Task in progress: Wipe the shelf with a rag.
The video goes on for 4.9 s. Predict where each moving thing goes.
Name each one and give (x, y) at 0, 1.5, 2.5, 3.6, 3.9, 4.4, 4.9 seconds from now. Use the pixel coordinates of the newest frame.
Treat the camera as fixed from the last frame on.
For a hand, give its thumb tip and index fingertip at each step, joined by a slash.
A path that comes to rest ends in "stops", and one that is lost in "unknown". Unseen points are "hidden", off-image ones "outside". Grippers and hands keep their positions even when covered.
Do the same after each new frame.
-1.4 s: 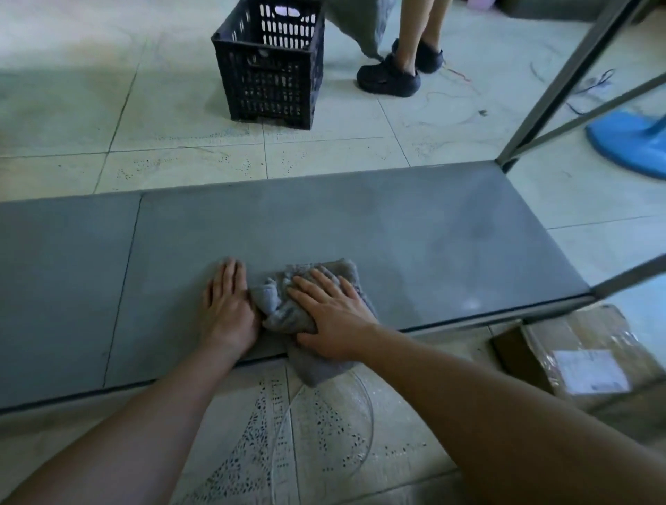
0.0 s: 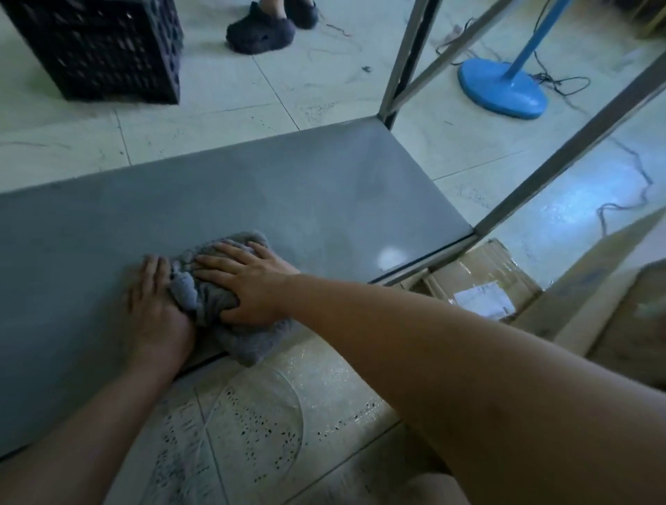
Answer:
gray rag: (231, 295) (274, 295) (239, 178) (354, 256) (320, 205) (293, 173) (401, 249)
left hand: (188, 296)/(164, 267) (224, 270)/(210, 235) (249, 242)/(231, 218) (304, 233)/(290, 205) (305, 242)/(289, 228) (309, 231)/(294, 212) (311, 228)/(290, 206)
right hand: (219, 314)/(196, 267) (255, 303)/(242, 255) (220, 170)/(233, 140) (343, 259)/(335, 218) (311, 201)/(303, 170) (280, 170)/(280, 141) (385, 251)/(382, 212)

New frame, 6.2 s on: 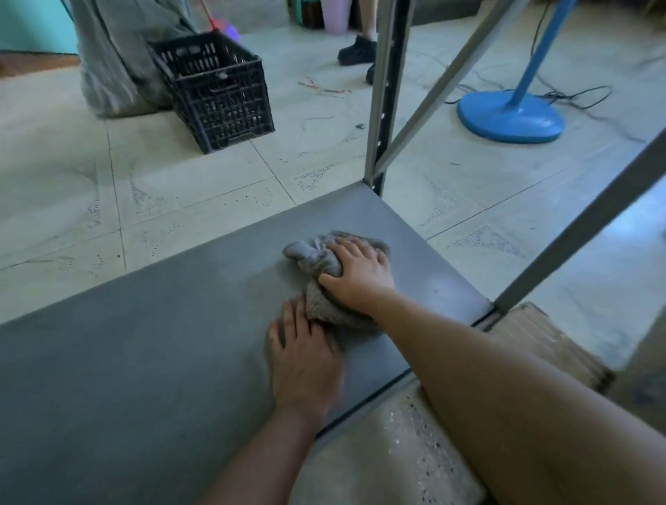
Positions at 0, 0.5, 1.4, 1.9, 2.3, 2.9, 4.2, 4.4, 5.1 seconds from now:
gray rag: (337, 277) (435, 309) (353, 218) (364, 333) (170, 458) outside outside outside outside
left hand: (329, 334)/(314, 306) (328, 325)/(307, 299) (329, 331)/(309, 307) (304, 330)/(297, 305) outside outside outside outside outside
right hand: (321, 273)/(330, 239) (419, 297)/(431, 264) (335, 212)/(347, 189) (346, 331)/(355, 285) (114, 480)/(135, 402) outside outside outside outside

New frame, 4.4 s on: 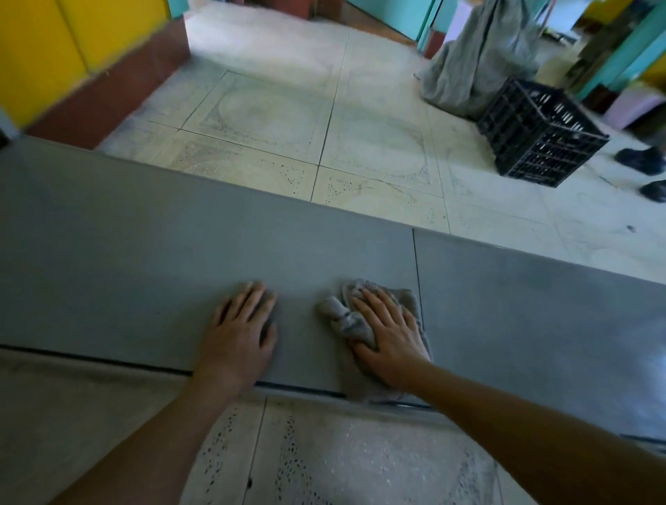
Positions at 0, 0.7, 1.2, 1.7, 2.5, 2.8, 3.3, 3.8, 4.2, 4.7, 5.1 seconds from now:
gray rag: (373, 335) (325, 325) (344, 234) (306, 355) (262, 267) (284, 222) (224, 343) (193, 333) (174, 290) (217, 206) (136, 325)
left hand: (274, 319)/(272, 288) (242, 310)/(236, 282) (243, 311)/(236, 286) (239, 314)/(238, 288) (167, 293)/(164, 271) (166, 292)/(163, 270) (160, 301)/(159, 277) (131, 301)/(136, 269) (57, 283)/(40, 262) (50, 283)/(43, 263) (47, 280)/(39, 260)
right hand: (349, 339)/(357, 292) (305, 335)/(297, 288) (323, 225)/(336, 202) (274, 363)/(281, 305) (240, 271)/(240, 231) (253, 213)/(270, 190) (189, 359)/(191, 298) (142, 354)/(147, 292) (150, 306)/(129, 261) (182, 199)/(195, 173) (93, 350)/(87, 290)

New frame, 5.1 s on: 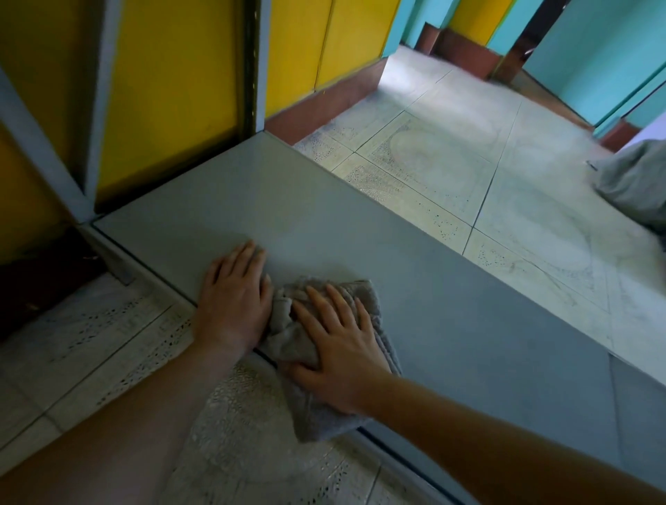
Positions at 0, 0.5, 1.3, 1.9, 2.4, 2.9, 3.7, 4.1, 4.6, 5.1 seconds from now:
gray rag: (327, 354) (282, 303) (355, 218) (263, 302) (222, 260) (305, 191) (216, 279) (199, 265) (241, 186) (252, 181)
left hand: (265, 273)/(259, 250) (208, 244)/(201, 217) (207, 239)/(198, 215) (204, 235)/(202, 216) (158, 217)/(160, 199) (158, 219)/(165, 200) (157, 224)/(168, 212) (140, 233)/(144, 209) (99, 242)/(79, 225) (118, 236)/(82, 221)
right hand: (286, 362)/(295, 297) (236, 301)/(252, 249) (330, 204)/(347, 181) (206, 304)/(221, 248) (173, 262)/(174, 215) (274, 177)/(287, 153) (160, 297)/(184, 239) (142, 287)/(158, 228) (211, 180)/(217, 150) (216, 169)/(234, 145)

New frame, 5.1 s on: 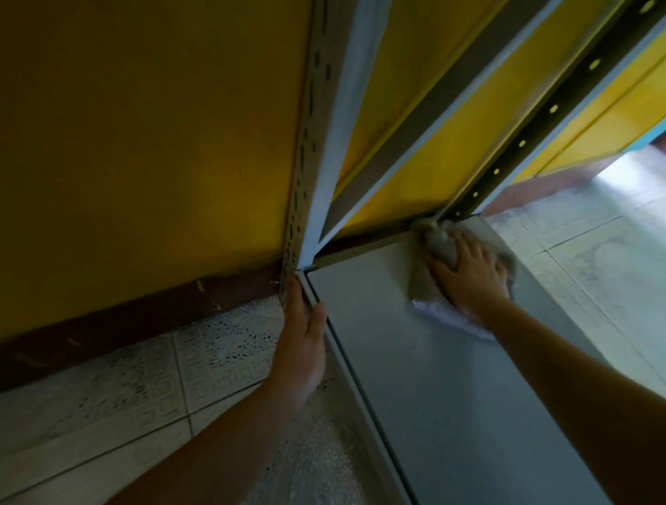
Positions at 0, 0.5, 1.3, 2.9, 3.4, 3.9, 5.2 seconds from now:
gray rag: (458, 277) (320, 329) outside hidden hidden hidden hidden
left hand: (323, 299)/(296, 267) (280, 341)/(291, 276) outside unknown
right hand: (427, 253)/(451, 228) (291, 342)/(348, 257) outside unknown

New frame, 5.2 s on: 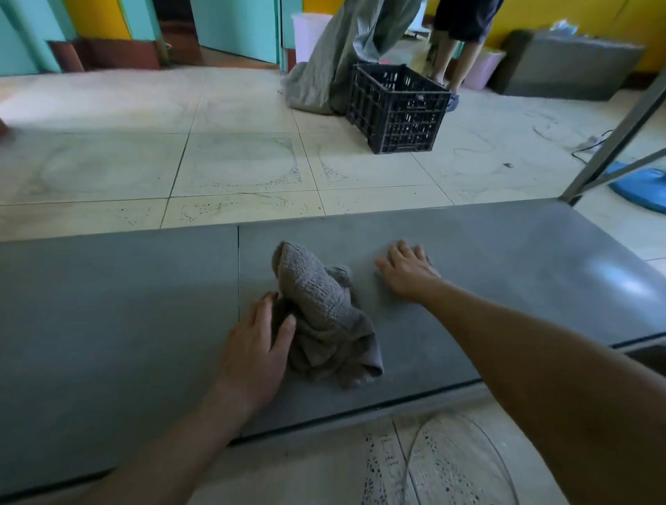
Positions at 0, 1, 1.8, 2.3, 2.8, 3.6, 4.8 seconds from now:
gray rag: (323, 312) (160, 414) hidden hidden hidden hidden hidden
left hand: (292, 314)/(275, 290) (99, 387)/(137, 354) unknown
right hand: (377, 259)/(391, 246) (156, 458)/(168, 371) unknown

